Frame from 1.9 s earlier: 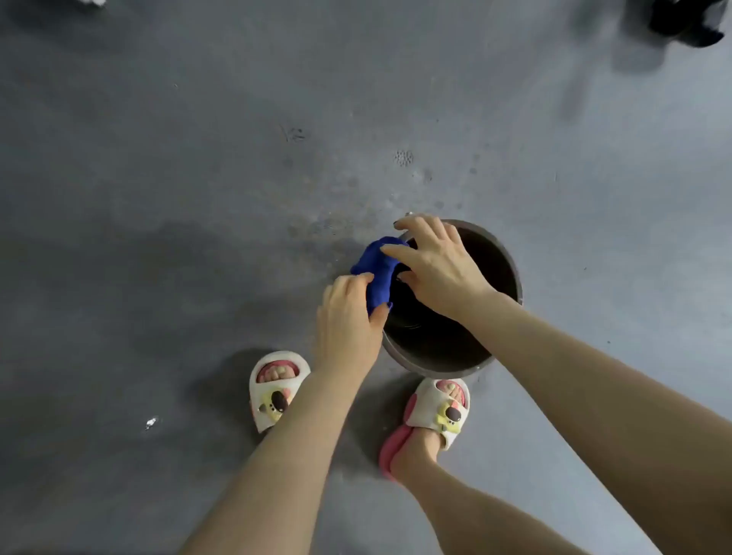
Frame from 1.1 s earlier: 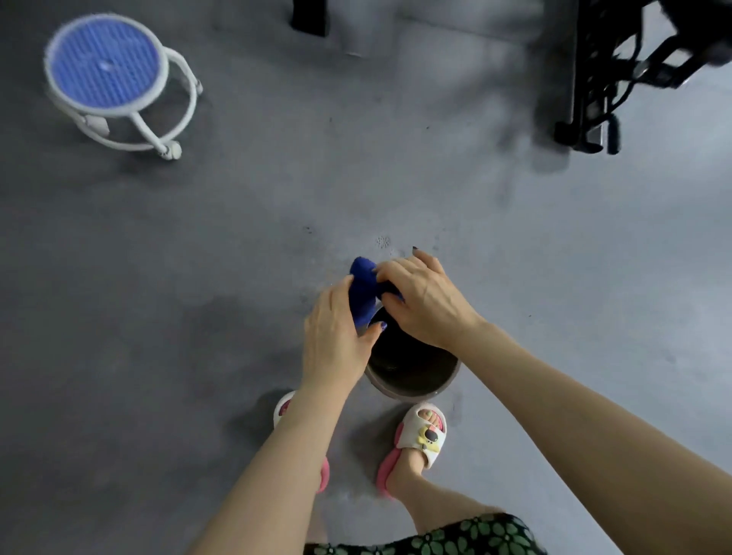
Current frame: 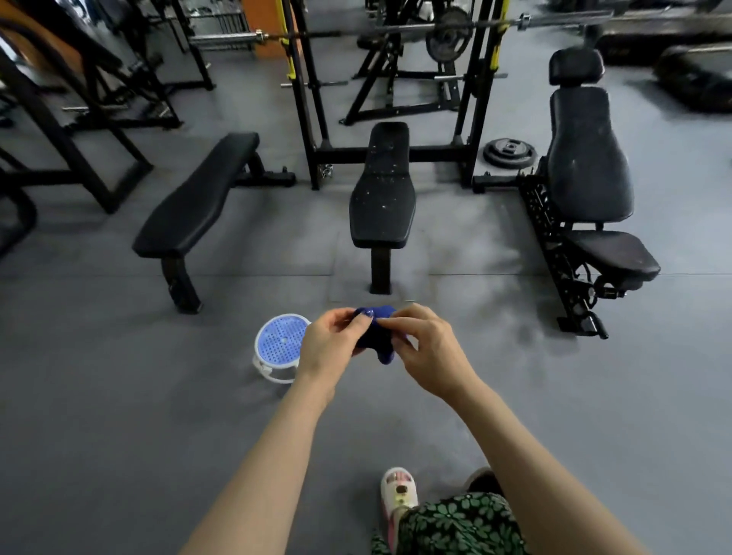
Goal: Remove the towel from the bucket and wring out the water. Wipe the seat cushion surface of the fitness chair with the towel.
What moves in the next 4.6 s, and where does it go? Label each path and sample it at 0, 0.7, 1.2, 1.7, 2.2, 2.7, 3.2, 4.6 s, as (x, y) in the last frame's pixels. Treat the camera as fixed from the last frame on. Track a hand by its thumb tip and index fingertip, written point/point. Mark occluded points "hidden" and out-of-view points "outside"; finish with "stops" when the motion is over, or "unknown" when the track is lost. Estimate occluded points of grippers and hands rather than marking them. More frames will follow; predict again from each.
blue towel: (377, 331) (320, 214) (301, 203) (354, 197) (362, 237) (362, 249) (364, 247) (354, 244)
left hand: (372, 314)/(368, 315) (310, 209)/(307, 194) (298, 195)/(302, 190) (325, 187)/(332, 188) (347, 221)/(355, 220) (351, 235)/(357, 235) (349, 234)/(357, 234) (343, 233)/(353, 222)
right hand: (395, 334)/(378, 321) (328, 214)/(332, 199) (300, 203)/(307, 202) (354, 200)/(359, 195) (360, 240)/(366, 235) (362, 249)/(366, 248) (363, 247)/(365, 248) (354, 247)/(352, 239)

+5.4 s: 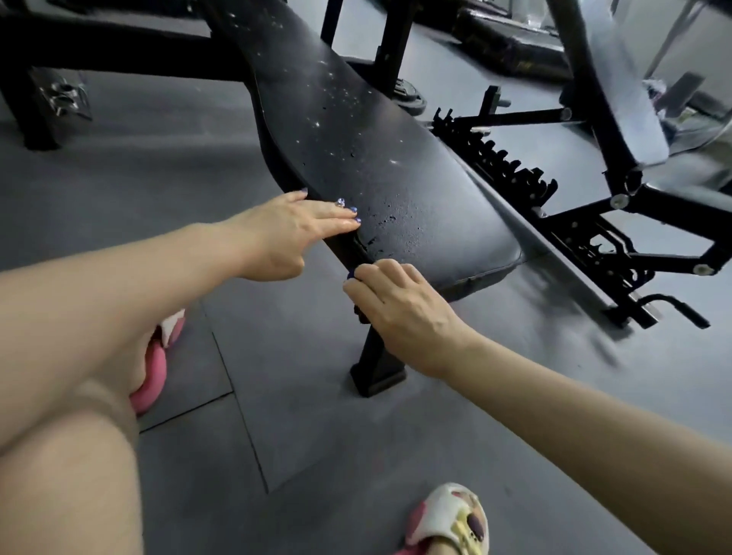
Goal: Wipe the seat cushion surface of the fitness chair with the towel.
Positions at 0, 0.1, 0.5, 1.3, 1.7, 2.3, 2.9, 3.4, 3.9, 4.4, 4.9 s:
blue towel: (353, 281) (365, 291) (327, 251) (348, 266) (325, 241) (363, 279) (332, 234) (324, 225) (285, 178) (316, 216) (297, 190)
left hand: (289, 245)/(358, 210) (284, 234)/(353, 207) (277, 201)/(335, 188) (272, 189)/(332, 188) (261, 190)/(315, 169) (259, 196)/(315, 171) (256, 190)/(315, 159) (257, 183)/(315, 155) (258, 149)/(289, 123) (251, 146)/(288, 124) (249, 144)/(288, 124)
right hand: (372, 294)/(359, 291) (386, 299)/(374, 303) (343, 262)/(333, 273) (362, 270)/(362, 259) (330, 237)/(333, 242) (371, 258)/(393, 259) (340, 234)/(339, 216) (327, 222)/(335, 211) (280, 186)/(279, 180) (329, 207)/(326, 200) (304, 174)/(311, 173)

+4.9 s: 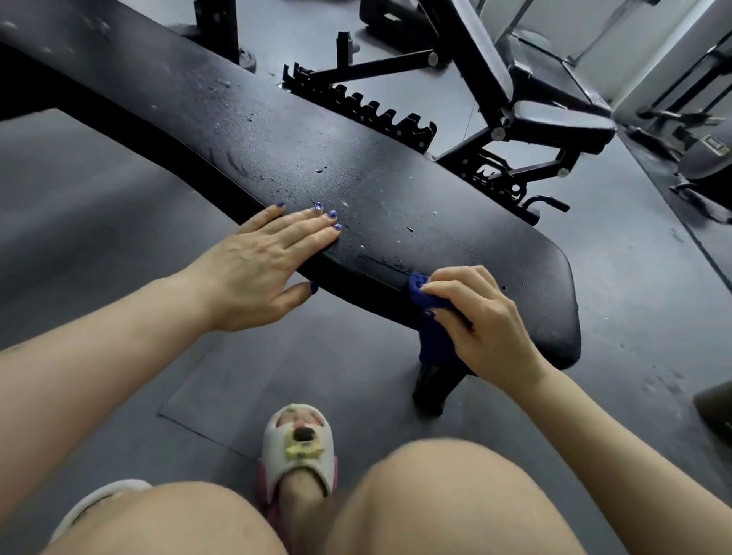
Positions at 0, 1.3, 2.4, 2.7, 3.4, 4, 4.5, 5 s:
blue towel: (430, 317) (374, 194) (397, 295) (312, 256) (296, 205) (295, 224) (253, 240) (212, 178)
left hand: (317, 282)/(333, 227) (275, 235)/(293, 194) (264, 238)/(277, 180) (260, 239)/(277, 181) (231, 210)/(237, 154) (295, 216)/(250, 191) (256, 257)/(247, 217) (215, 175)/(181, 160)
right hand: (432, 297)/(426, 287) (378, 182)/(382, 172) (389, 318)/(380, 300) (309, 274)/(307, 266) (290, 215)/(289, 196) (322, 178)/(288, 177) (353, 143)/(335, 161) (313, 161)/(291, 167)

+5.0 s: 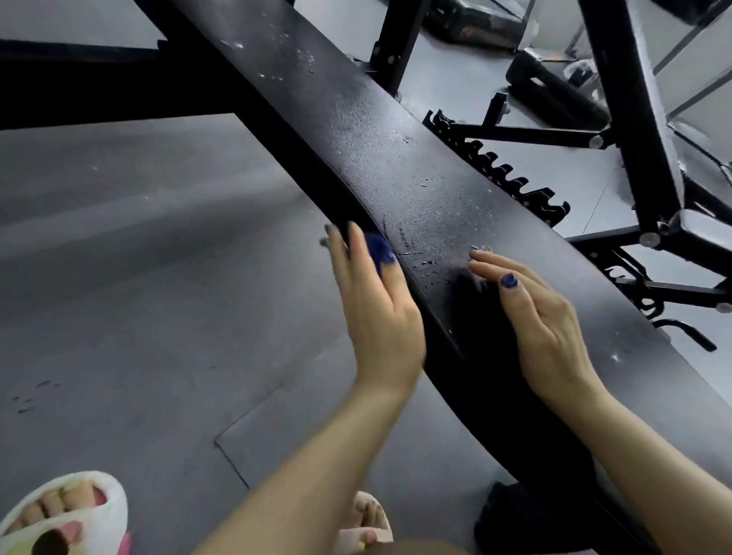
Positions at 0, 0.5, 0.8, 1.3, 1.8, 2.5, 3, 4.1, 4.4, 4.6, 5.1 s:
blue towel: (379, 252) (466, 376) (442, 323) (485, 387) (383, 240) (406, 270) (368, 202) (303, 163) (332, 151) (347, 166) (356, 174)
left hand: (386, 253)/(352, 222) (447, 393)/(465, 342) (424, 318)/(442, 297) (470, 382)/(480, 355) (379, 241)/(386, 222) (400, 267)/(410, 257) (370, 200)/(377, 196) (306, 157)/(281, 144) (329, 154)/(327, 135) (344, 168)/(347, 157) (350, 174)/(357, 167)
right hand: (509, 275)/(468, 264) (525, 269)/(475, 280) (522, 267)/(480, 279) (542, 264)/(495, 274) (483, 200)/(448, 212) (448, 156)/(418, 169) (445, 157)/(420, 174) (412, 172)/(391, 170) (413, 175)/(393, 179) (414, 171)/(395, 177) (421, 161)/(399, 176)

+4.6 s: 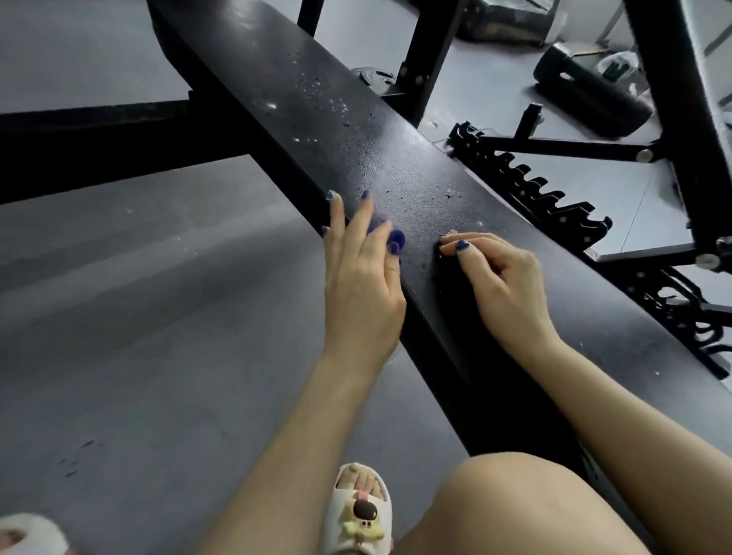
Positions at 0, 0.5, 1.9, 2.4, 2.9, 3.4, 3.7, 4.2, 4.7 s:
blue towel: (390, 240) (400, 249) (283, 139) (309, 163) (337, 189) (279, 159) (265, 135) (296, 136) (274, 146)
left hand: (387, 245)/(388, 228) (394, 253)/(400, 240) (281, 136)/(277, 119) (331, 177)/(335, 159) (337, 189)/(321, 150) (282, 153)/(245, 132) (270, 134)/(229, 108) (292, 137)/(275, 101) (292, 139)/(232, 109)
right hand: (464, 247)/(441, 250) (473, 238)/(446, 248) (395, 157)/(378, 168) (406, 149)/(385, 160) (395, 154)/(388, 175) (352, 150)/(338, 143) (350, 134)/(337, 127) stops

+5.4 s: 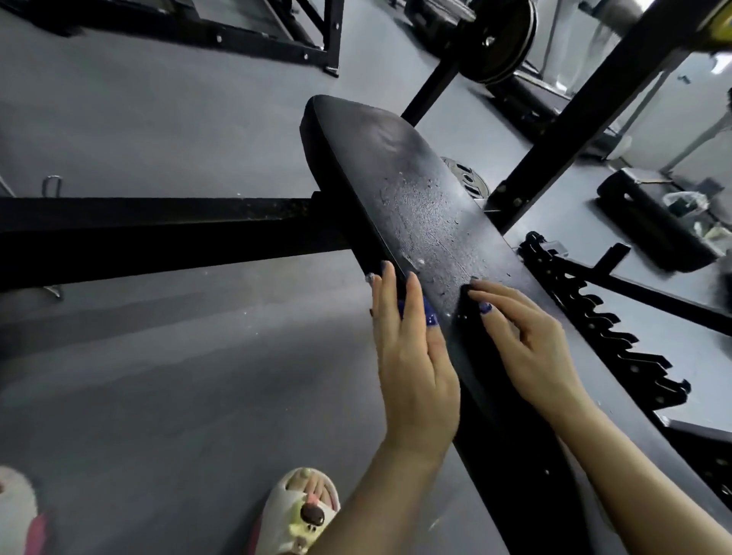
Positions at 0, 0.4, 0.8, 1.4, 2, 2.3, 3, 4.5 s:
blue towel: (421, 311) (407, 293) (416, 287) (413, 257) (401, 237) (436, 291) (395, 275) (379, 261)
left hand: (426, 320)/(412, 272) (408, 300)/(390, 259) (424, 293)/(419, 273) (412, 255)/(396, 206) (402, 234)/(412, 228) (442, 274)/(441, 220) (417, 198)/(429, 186) (331, 179)/(364, 165)
right hand: (486, 307)/(466, 294) (477, 282)/(457, 275) (480, 277)/(461, 272) (488, 279)/(473, 266) (483, 284)/(470, 271) (489, 290)/(476, 266) (389, 285)/(416, 262) (376, 257)/(379, 245)

